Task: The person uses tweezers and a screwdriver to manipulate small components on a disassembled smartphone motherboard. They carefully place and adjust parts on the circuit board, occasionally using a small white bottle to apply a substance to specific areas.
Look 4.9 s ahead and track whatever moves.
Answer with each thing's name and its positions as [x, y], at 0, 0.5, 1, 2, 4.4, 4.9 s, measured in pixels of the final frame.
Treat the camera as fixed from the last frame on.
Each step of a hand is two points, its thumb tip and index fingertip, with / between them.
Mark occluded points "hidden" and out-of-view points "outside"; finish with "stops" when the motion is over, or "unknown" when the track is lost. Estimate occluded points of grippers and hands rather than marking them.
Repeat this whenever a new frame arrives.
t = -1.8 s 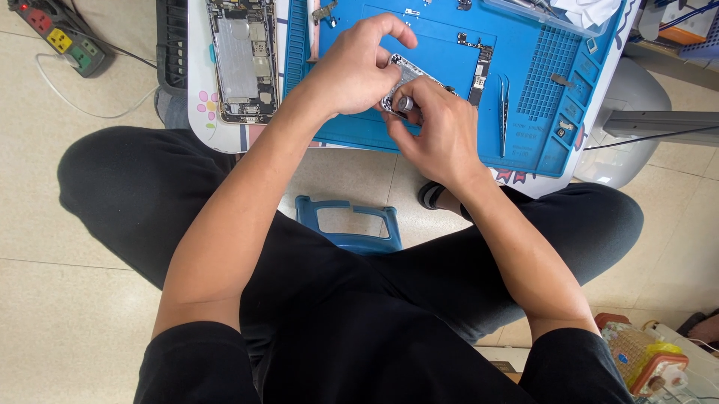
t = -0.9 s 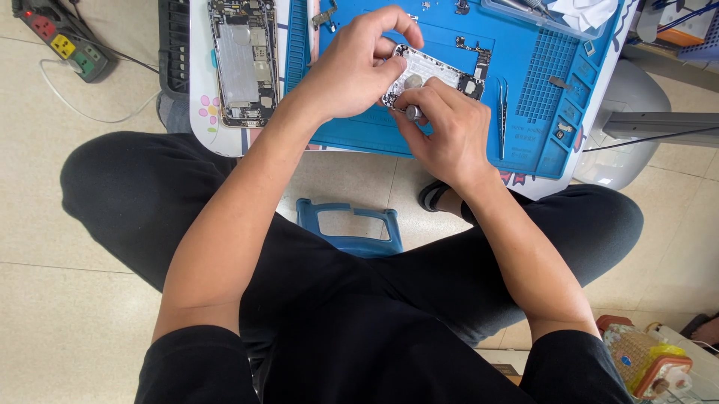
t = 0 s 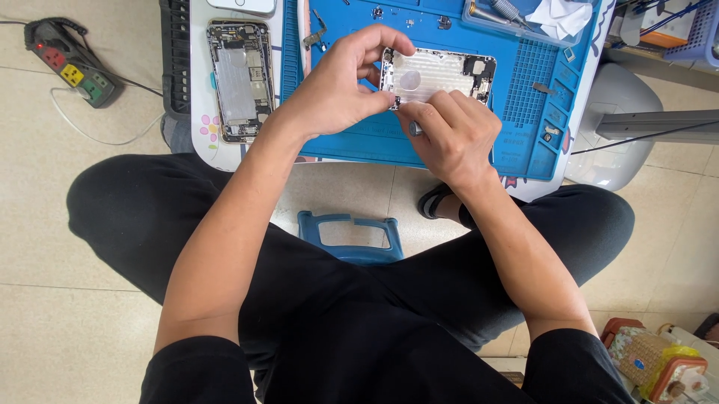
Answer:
silver phone rear housing: [437, 82] [437, 79] [424, 67] [417, 86] [432, 93] [428, 88]
silver precision screwdriver: [416, 128] [414, 127] [436, 106] outside [552, 3] [552, 3]
left hand: [393, 96]/[411, 56] [393, 97]/[406, 62] [380, 89]/[388, 56] [373, 95]/[391, 75] [375, 98]/[397, 83] [376, 93]/[399, 77]
right hand: [410, 95]/[409, 114] [411, 94]/[408, 112] [430, 88]/[419, 83] outside unknown

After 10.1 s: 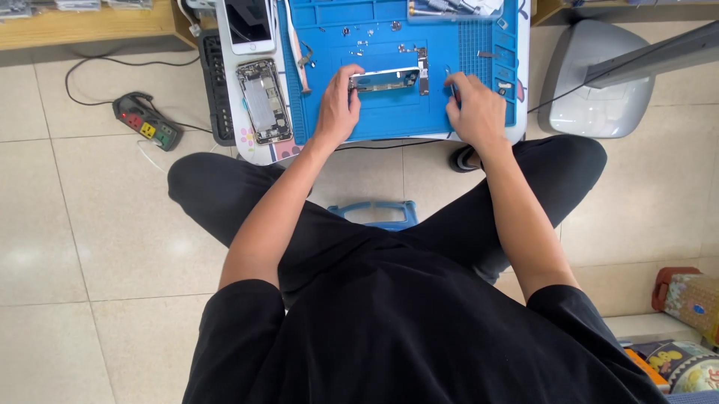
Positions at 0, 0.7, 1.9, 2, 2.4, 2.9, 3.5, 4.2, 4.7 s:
curved metal tweezers: [455, 94] [509, 21] [493, 29] [492, 27] [490, 27] [489, 28] [489, 27] [404, 30] [399, 39]
left hand: [356, 90]/[362, 71] [352, 89]/[362, 73] [355, 85]/[364, 66] [355, 85]/[364, 66] [354, 84]/[364, 66] [354, 84]/[364, 65] [354, 84]/[364, 66] [354, 85]/[363, 62] [353, 66]/[363, 62]
right hand: [454, 95]/[450, 86] [495, 29]/[492, 37] [473, 29]/[472, 36] [473, 29]/[472, 37] [473, 28]/[471, 35] [471, 29]/[469, 36] [471, 29]/[468, 38] [383, 34]/[379, 46] [379, 45]/[376, 51]

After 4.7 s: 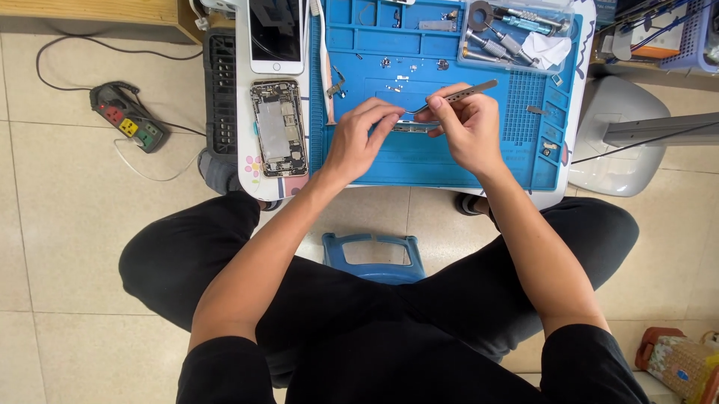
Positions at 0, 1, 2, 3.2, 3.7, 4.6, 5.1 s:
curved metal tweezers: [455, 95] [448, 97] [444, 107] [447, 102] [446, 135] [420, 134] [420, 134]
left hand: [395, 115]/[406, 111] [397, 114]/[405, 113] [402, 115]/[404, 111] [386, 131]/[398, 112] [385, 131]/[399, 113] [382, 133]/[391, 118] [381, 133]/[391, 119]
right hand: [431, 98]/[426, 103] [428, 100]/[422, 106] [424, 109]/[420, 110] [426, 104]/[422, 104] [425, 131]/[420, 132] [407, 132]/[404, 131] [406, 133]/[404, 132]

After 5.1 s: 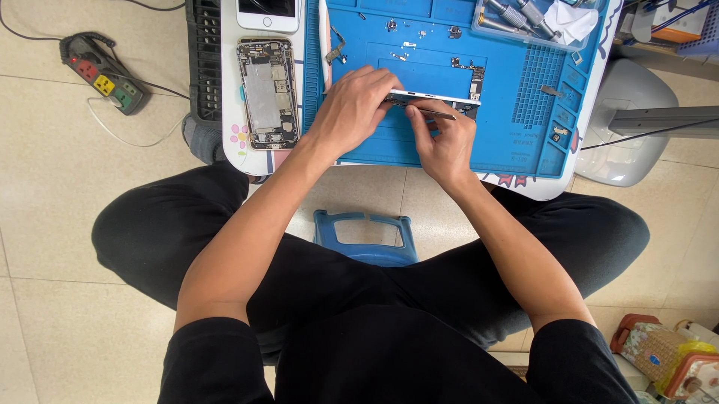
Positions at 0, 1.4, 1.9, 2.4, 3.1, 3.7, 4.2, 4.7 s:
silver phone rear housing: [433, 104] [432, 104] [432, 101] [431, 99] [430, 100] [432, 97] [432, 90] [426, 92]
silver precision screwdriver: [532, 15] [532, 15] [532, 15] [532, 15] [532, 15] [539, 14] outside [463, 56]
curved metal tweezers: [426, 110] [424, 111] [437, 120] [545, 104] [508, 110] [505, 103] stops
left hand: [383, 106]/[395, 91] [385, 105]/[394, 94] [386, 105]/[396, 89] [388, 102]/[397, 85] [392, 103]/[398, 88] [394, 101]/[401, 86] [392, 96]/[400, 78] [391, 97]/[400, 77]
right hand: [411, 107]/[408, 106] [412, 107]/[408, 108] [421, 113]/[418, 115] [552, 93]/[548, 67] [499, 118]/[508, 99] [545, 18]/[552, 9] [547, 10]/[556, 1] [481, 40]/[475, 47]

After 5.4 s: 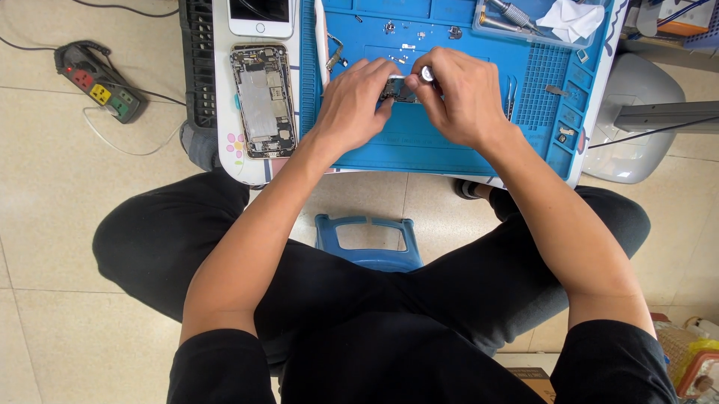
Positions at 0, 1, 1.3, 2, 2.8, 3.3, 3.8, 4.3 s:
silver precision screwdriver: [426, 75] [424, 76] [424, 76] [402, 69] stops
right hand: [413, 74]/[419, 79] [412, 74]/[418, 79] [412, 75]/[418, 79] [398, 66]/[401, 64] [401, 62]/[399, 57] [406, 68]/[397, 64] [397, 63]/[390, 58] [409, 66]/[397, 59]

